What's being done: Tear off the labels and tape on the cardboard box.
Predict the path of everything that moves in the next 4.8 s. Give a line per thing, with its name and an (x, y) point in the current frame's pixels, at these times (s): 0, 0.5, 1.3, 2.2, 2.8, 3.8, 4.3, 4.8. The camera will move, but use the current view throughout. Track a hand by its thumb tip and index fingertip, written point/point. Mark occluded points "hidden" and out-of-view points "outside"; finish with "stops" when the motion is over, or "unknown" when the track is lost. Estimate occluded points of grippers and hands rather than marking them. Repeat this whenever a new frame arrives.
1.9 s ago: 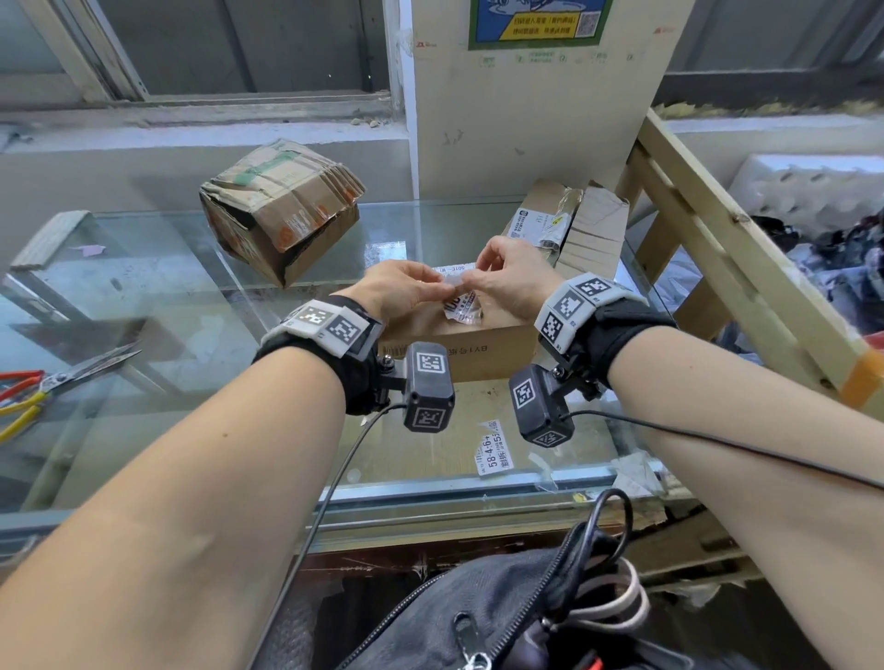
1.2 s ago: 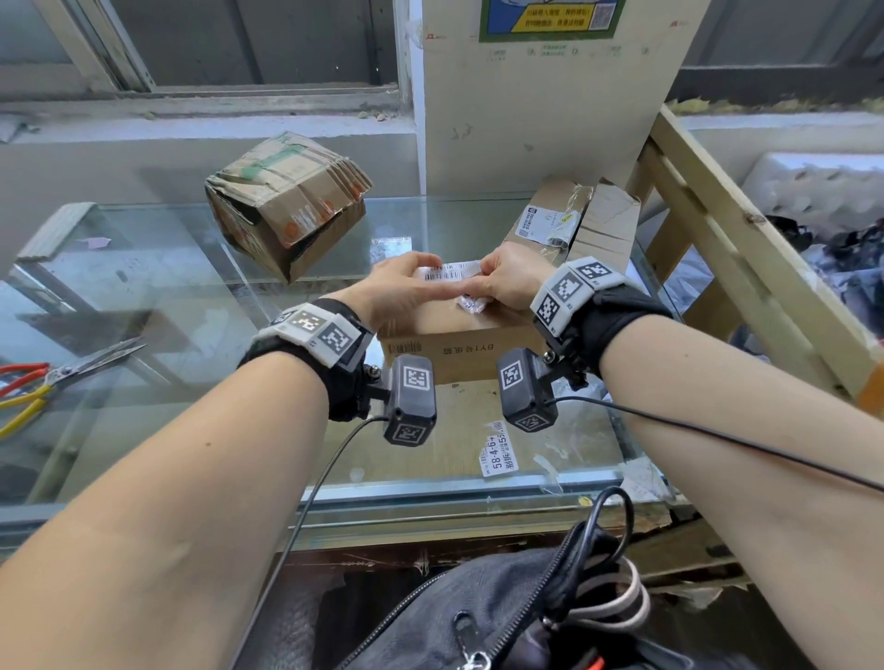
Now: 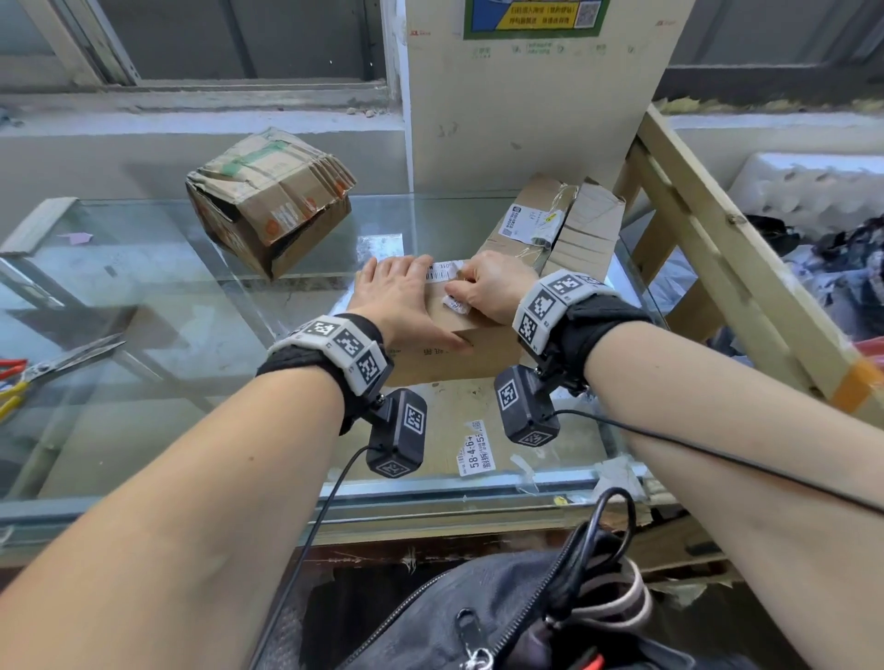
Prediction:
crumpled strip of clear tape with label scraps: (456, 300) (461, 294) (468, 291) (471, 284) (475, 280) (484, 273) (489, 268) (493, 262)
right hand: (446, 282)/(462, 301) (456, 280)/(467, 306) (457, 278)/(477, 300) (457, 275)/(464, 291) (463, 270)/(471, 284) (468, 259)/(479, 274) (476, 255)/(490, 266) (481, 251)/(494, 258)

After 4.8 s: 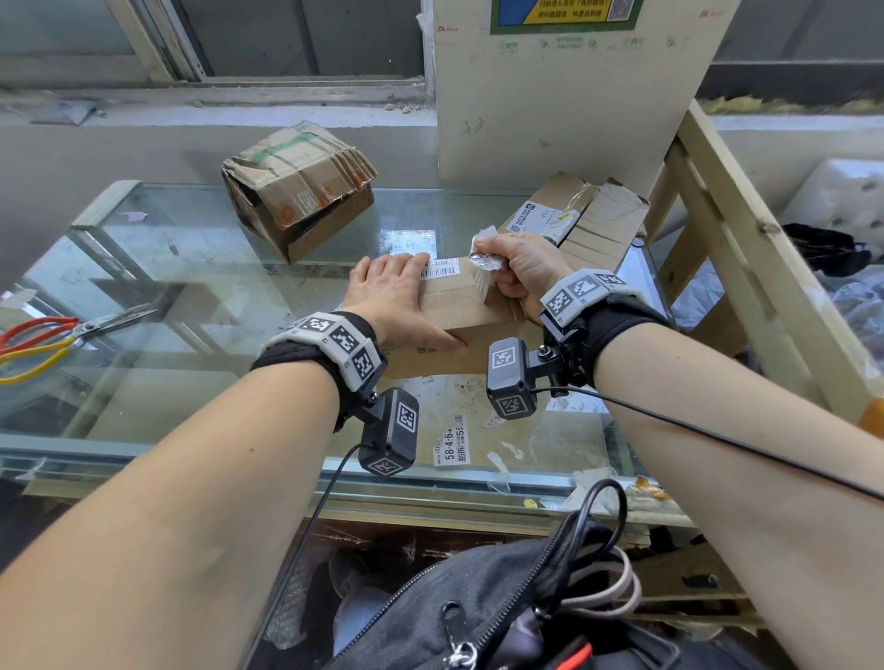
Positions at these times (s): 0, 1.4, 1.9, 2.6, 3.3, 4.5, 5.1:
crumpled strip of clear tape with label scraps: (485, 257) (494, 256) (464, 256) (485, 270) (473, 271) (477, 279) (484, 278)
right hand: (475, 245)/(484, 252) (487, 241)/(508, 245) (459, 261)/(490, 268) (494, 257)/(492, 249) (461, 281)/(493, 249) (465, 262)/(482, 289) (466, 261)/(473, 281)

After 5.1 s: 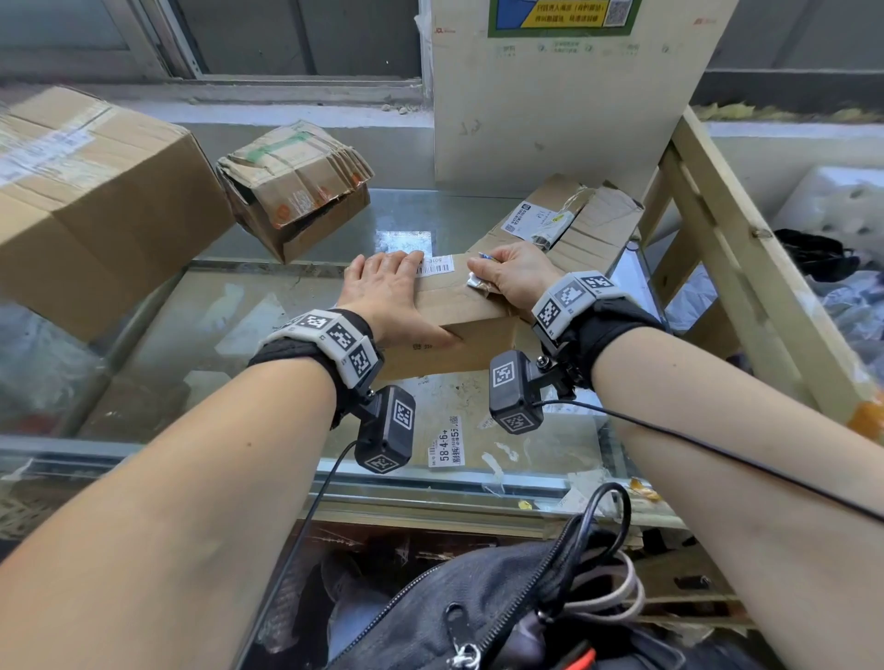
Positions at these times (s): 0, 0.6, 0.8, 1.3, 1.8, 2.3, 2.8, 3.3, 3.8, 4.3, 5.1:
crumpled strip of clear tape with label scraps: (481, 279) (488, 277) (489, 275) (497, 276) (502, 278) (506, 278) (512, 280) (516, 280) (523, 283) (529, 284) (538, 278)
right hand: (463, 262)/(469, 282) (471, 257)/(474, 275) (473, 255)/(473, 273) (489, 251)/(493, 275) (504, 253)/(497, 269) (514, 257)/(509, 271) (521, 262)/(517, 274) (528, 267)/(529, 279) (538, 270)/(533, 286) (548, 279)/(549, 304) (565, 251)/(531, 278)

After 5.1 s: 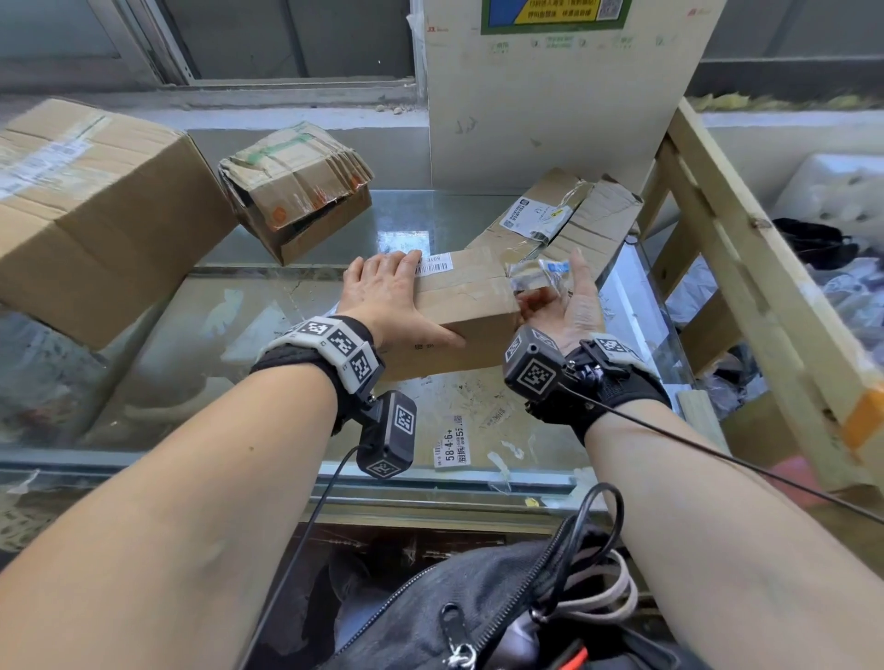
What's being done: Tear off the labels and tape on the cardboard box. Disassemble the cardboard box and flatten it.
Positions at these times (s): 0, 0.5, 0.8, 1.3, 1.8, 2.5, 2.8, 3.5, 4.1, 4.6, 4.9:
small brown cardboard box: (439, 314) (440, 317) (438, 320) (436, 322) (433, 333) (434, 339) (431, 327) (428, 330) (434, 309) (427, 299) (416, 283)
crumpled strip of clear tape with label scraps: (539, 275) (538, 285) (536, 291) (531, 293) (522, 293) (531, 326) (531, 288) (496, 284) (464, 281) (457, 269) (467, 241)
left hand: (464, 337)/(417, 250) (465, 342)/(415, 252) (466, 347)/(415, 257) (469, 354)/(413, 263) (464, 366)/(406, 287) (458, 377)/(408, 293) (450, 367)/(410, 280) (454, 363)/(421, 292) (433, 356)/(414, 320) (423, 327)/(399, 323) (396, 312)/(388, 314)
right hand: (565, 247)/(531, 275) (517, 283)/(510, 288) (530, 289)/(526, 304) (527, 290)/(518, 292) (525, 293)/(517, 297) (540, 324)/(533, 329) (525, 306)/(518, 300) (452, 290)/(445, 298) (455, 308)/(447, 256) (454, 292)/(465, 267) (461, 245)/(471, 244)

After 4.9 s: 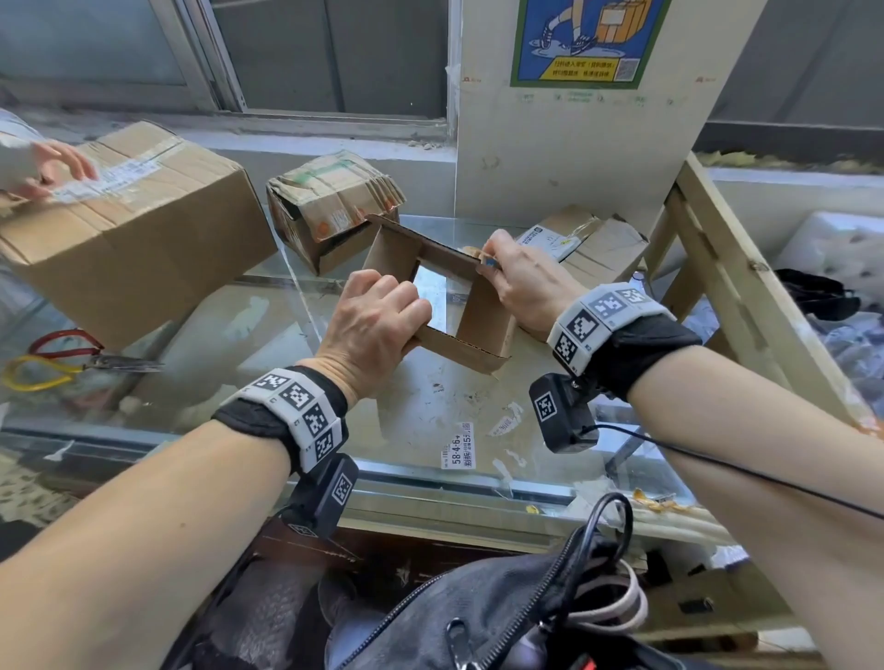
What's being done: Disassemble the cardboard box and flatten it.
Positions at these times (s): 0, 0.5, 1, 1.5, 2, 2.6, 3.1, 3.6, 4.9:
small brown cardboard box: (439, 294) (438, 279) (428, 278) (441, 281) (434, 281) (400, 287) (464, 263) (490, 280) (459, 318)
crumpled strip of clear tape with label scraps: (488, 260) (500, 240) hidden hidden hidden hidden (545, 234) (568, 237) (545, 232)
left hand: (419, 318)/(412, 320) (405, 320)/(402, 322) (400, 324)/(407, 335) (435, 307)/(433, 329) (465, 323)/(427, 318) (379, 296)/(313, 276) (379, 302)/(375, 226) (454, 336)/(439, 321) (423, 346)/(392, 320)
right hand: (482, 263)/(491, 263) (472, 240)/(503, 274) (461, 270)/(497, 269) (468, 289)/(482, 294) (504, 272)/(495, 281) (461, 283)/(466, 263) (531, 265)/(525, 250) (558, 259)/(549, 254) (563, 225)/(526, 240)

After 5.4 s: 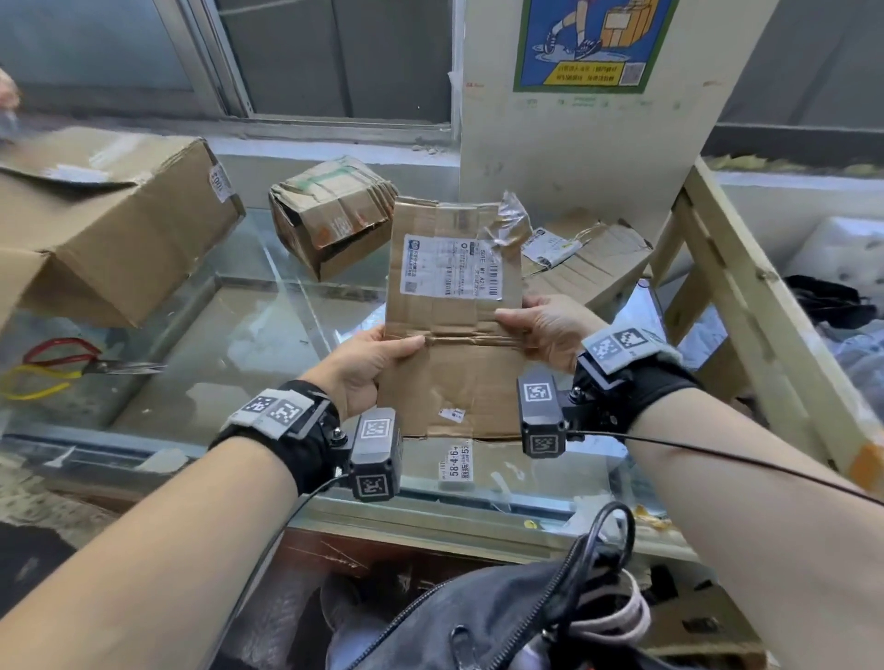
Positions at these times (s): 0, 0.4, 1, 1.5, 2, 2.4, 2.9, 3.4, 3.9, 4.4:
small brown cardboard box: (453, 321) (451, 306) (409, 327) (409, 333) (419, 350) stops
worn cardboard box with 1003 sticker: (583, 261) (583, 261) (534, 248) (552, 274) (575, 274) (547, 237) (517, 254) (464, 264) (493, 276) (510, 264)
crumpled strip of clear tape with label scraps: (508, 221) (505, 219) (451, 270) (449, 275) (448, 282) hidden hidden hidden hidden hidden
left hand: (424, 345)/(423, 335) (421, 327)/(422, 310) (382, 334)/(355, 319) (398, 341)/(363, 326) (464, 350)/(410, 314) (475, 280)/(473, 302) (460, 299)/(454, 309) (457, 309)/(440, 306) (483, 325)/(437, 297) (440, 272)/(403, 243)
right hand: (490, 320)/(487, 313) (489, 295)/(498, 301) (523, 315)/(521, 289) (572, 310)/(626, 272) (656, 281)/(665, 257) (614, 236)/(608, 229) (607, 251)/(613, 263) (490, 290)/(498, 260) (493, 297)/(502, 298) (509, 298)/(529, 275)

